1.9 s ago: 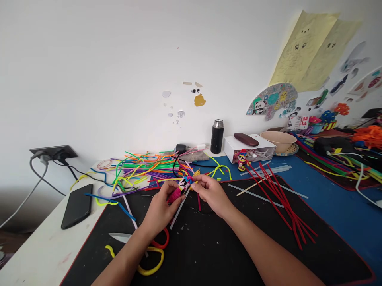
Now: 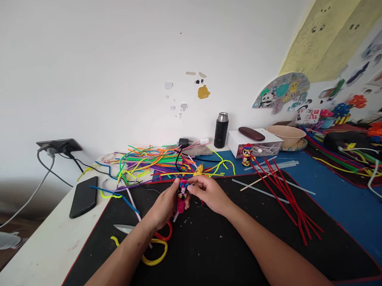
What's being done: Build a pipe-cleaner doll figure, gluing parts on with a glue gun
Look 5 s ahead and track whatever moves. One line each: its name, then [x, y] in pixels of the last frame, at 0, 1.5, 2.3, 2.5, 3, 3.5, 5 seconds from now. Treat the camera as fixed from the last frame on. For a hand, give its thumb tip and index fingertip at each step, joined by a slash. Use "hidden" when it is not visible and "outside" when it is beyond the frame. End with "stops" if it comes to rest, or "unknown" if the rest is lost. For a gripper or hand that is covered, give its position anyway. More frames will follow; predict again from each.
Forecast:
right hand: [186, 186]/[185, 185] [191, 180]/[189, 183] [189, 181]/[190, 185] [189, 181]/[189, 185] [189, 183]/[190, 186] [188, 185]/[192, 188] [193, 177]/[194, 180]

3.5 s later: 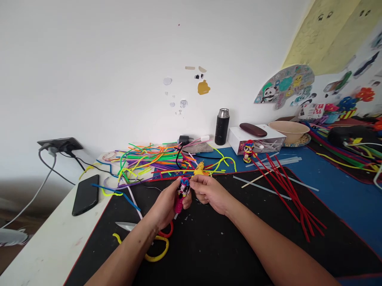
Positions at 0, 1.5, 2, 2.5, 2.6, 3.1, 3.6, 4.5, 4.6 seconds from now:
pink pipe-cleaner doll with blue hair: [182, 194] [181, 189] [178, 188] [176, 188] [180, 188] [184, 191] stops
left hand: [186, 176]/[188, 197] [179, 175]/[182, 183] unknown
right hand: [188, 182]/[192, 185] [193, 174]/[194, 177] [201, 167]/[201, 172] [193, 176]/[196, 183] [193, 177]/[194, 181] [191, 181]/[191, 182] [190, 181]/[192, 182] [187, 183]/[185, 183] [188, 182]/[186, 182]

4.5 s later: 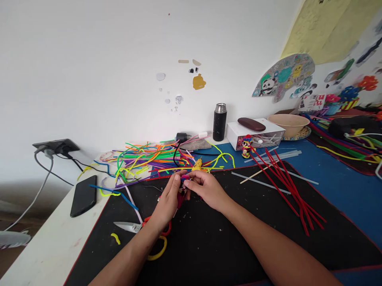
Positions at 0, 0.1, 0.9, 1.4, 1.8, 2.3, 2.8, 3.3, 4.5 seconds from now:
left hand: [179, 174]/[186, 172] [178, 173]/[190, 175] [184, 176]/[193, 181] [185, 177]/[191, 187] [183, 176]/[187, 187] [185, 177]/[188, 187] [186, 179]/[189, 186] [186, 180]/[187, 189] [183, 180]/[183, 200]

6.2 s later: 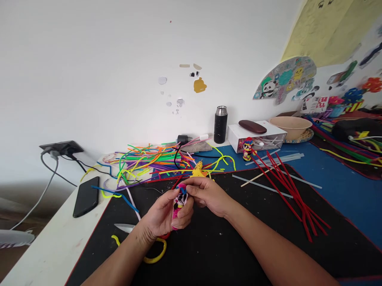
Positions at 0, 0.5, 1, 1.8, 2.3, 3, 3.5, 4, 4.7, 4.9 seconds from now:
pink pipe-cleaner doll with blue hair: [179, 203] [180, 204] [182, 195] [179, 193] stops
left hand: [183, 189]/[179, 215] [183, 188]/[187, 209] [184, 182]/[183, 179] [183, 180]/[183, 181] [182, 181]/[185, 180] [181, 179]/[180, 180] [182, 180]/[181, 181] stops
right hand: [185, 187]/[178, 188] [185, 187]/[180, 187] [186, 181]/[184, 181] [187, 180]/[185, 180] [187, 179]/[187, 180] [188, 177]/[187, 180] [184, 182]/[187, 181] stops

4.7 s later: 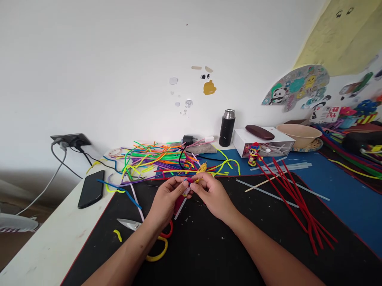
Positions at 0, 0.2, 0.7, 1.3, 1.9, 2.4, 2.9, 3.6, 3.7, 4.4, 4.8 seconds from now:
pink pipe-cleaner doll with blue hair: [184, 192] [183, 192] [184, 192] [183, 192] [183, 192] [184, 193] [183, 192] [180, 191] [179, 192] [171, 187] [168, 185]
yellow glue gun: [202, 171] [202, 171] [202, 171] [202, 171] [202, 171] [202, 171] [202, 171] [202, 171] [202, 171] [197, 179] [200, 174]
left hand: [190, 182]/[189, 183] [189, 181]/[188, 181] [190, 182]/[188, 180] [191, 183]/[188, 179] [187, 179]/[184, 179] [188, 180]/[186, 180] [188, 179]/[185, 178] [184, 176]/[184, 177] [182, 176]/[183, 177] [172, 172]/[175, 172] [167, 171]/[171, 170]
right hand: [190, 183]/[190, 182] [190, 183]/[190, 181] [190, 182]/[190, 181] [190, 182]/[190, 181] [190, 182]/[191, 182] [191, 183]/[194, 185] [190, 184]/[192, 186] [202, 168]/[202, 173] [202, 168]/[202, 172] [202, 184]/[203, 174] [207, 179]/[207, 171]

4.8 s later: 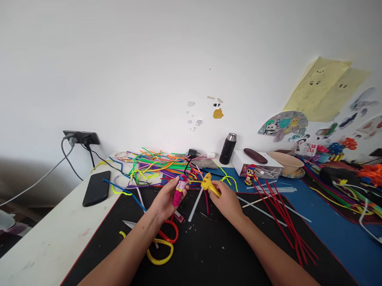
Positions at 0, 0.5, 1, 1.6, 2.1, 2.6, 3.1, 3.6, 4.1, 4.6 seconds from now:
yellow glue gun: [208, 184] [216, 180] [213, 181] [210, 185] stops
right hand: [211, 191]/[210, 184] [216, 182]/[215, 184] [206, 182]/[201, 190] [202, 186]/[201, 202] [201, 188]/[202, 205] [201, 188]/[202, 206] [201, 188]/[203, 208] [201, 189]/[203, 209] stops

